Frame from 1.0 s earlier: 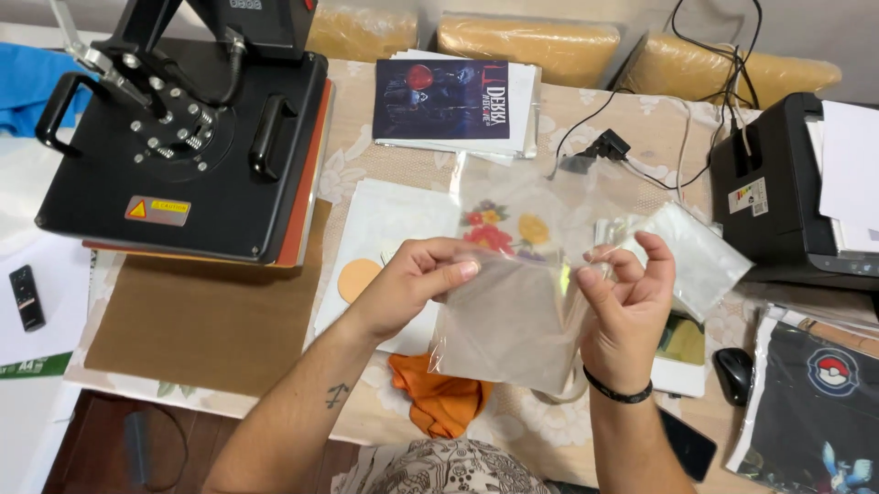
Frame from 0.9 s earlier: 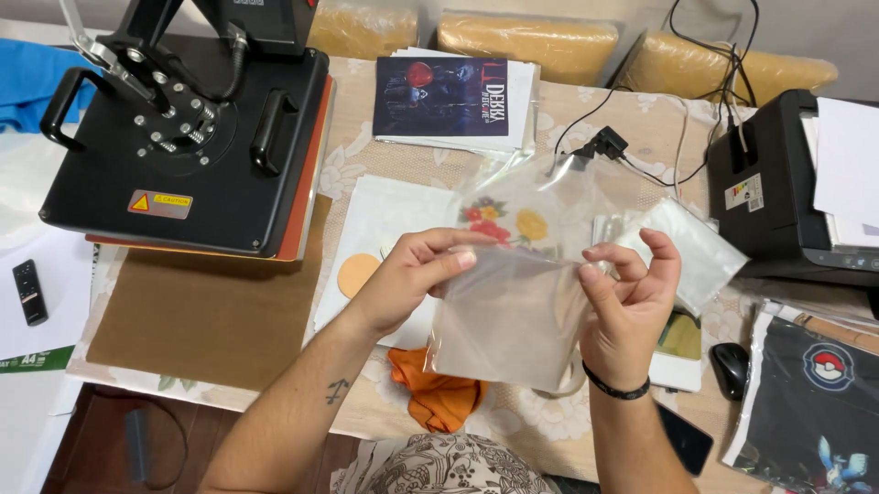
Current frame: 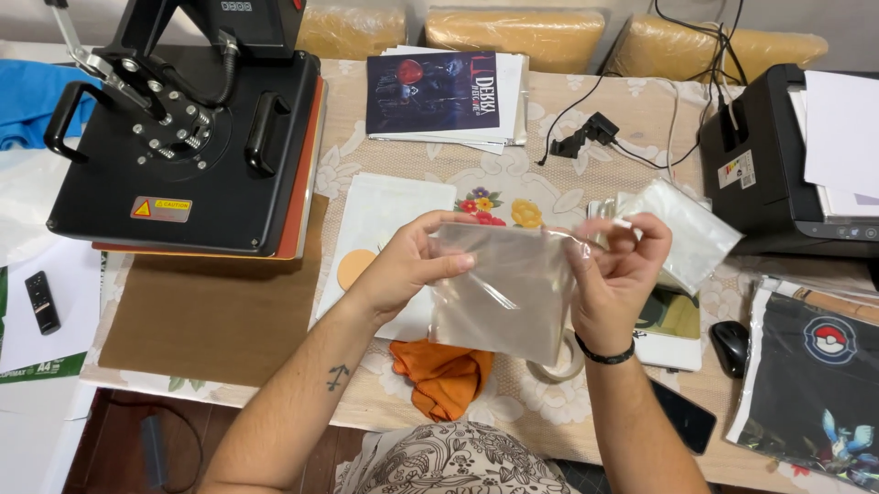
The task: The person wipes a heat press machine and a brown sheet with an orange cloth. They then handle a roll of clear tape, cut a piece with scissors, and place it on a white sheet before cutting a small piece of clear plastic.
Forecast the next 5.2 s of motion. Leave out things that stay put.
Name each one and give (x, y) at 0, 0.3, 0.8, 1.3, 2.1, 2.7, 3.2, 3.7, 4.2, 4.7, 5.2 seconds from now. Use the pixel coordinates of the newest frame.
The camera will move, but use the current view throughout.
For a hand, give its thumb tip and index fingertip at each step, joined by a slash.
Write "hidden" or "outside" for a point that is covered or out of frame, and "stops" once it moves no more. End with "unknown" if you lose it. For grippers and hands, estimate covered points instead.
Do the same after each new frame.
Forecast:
clear plastic bag: (500, 288) (484, 271) (477, 306) (442, 319) (427, 317) (422, 316) (446, 306) (671, 242) (675, 231) stops
left hand: (470, 263)/(470, 216) (455, 247)/(446, 211) (442, 307)/(448, 272) (421, 340)/(429, 287) (414, 340)/(408, 284) (412, 339)/(403, 284) (433, 330)/(429, 266) (624, 232)/(614, 173) (663, 251)/(630, 207) (591, 284)/(555, 260) (418, 341)/(423, 335)
right hand: (574, 239)/(630, 221) (552, 256)/(560, 225) (505, 278)/(514, 234) (453, 272)/(455, 237) (430, 322)/(438, 324) (423, 317)/(437, 318) (482, 309)/(492, 291) (703, 250)/(715, 244) (694, 246)/(738, 227) (620, 305)/(646, 285) (469, 272)/(470, 262)

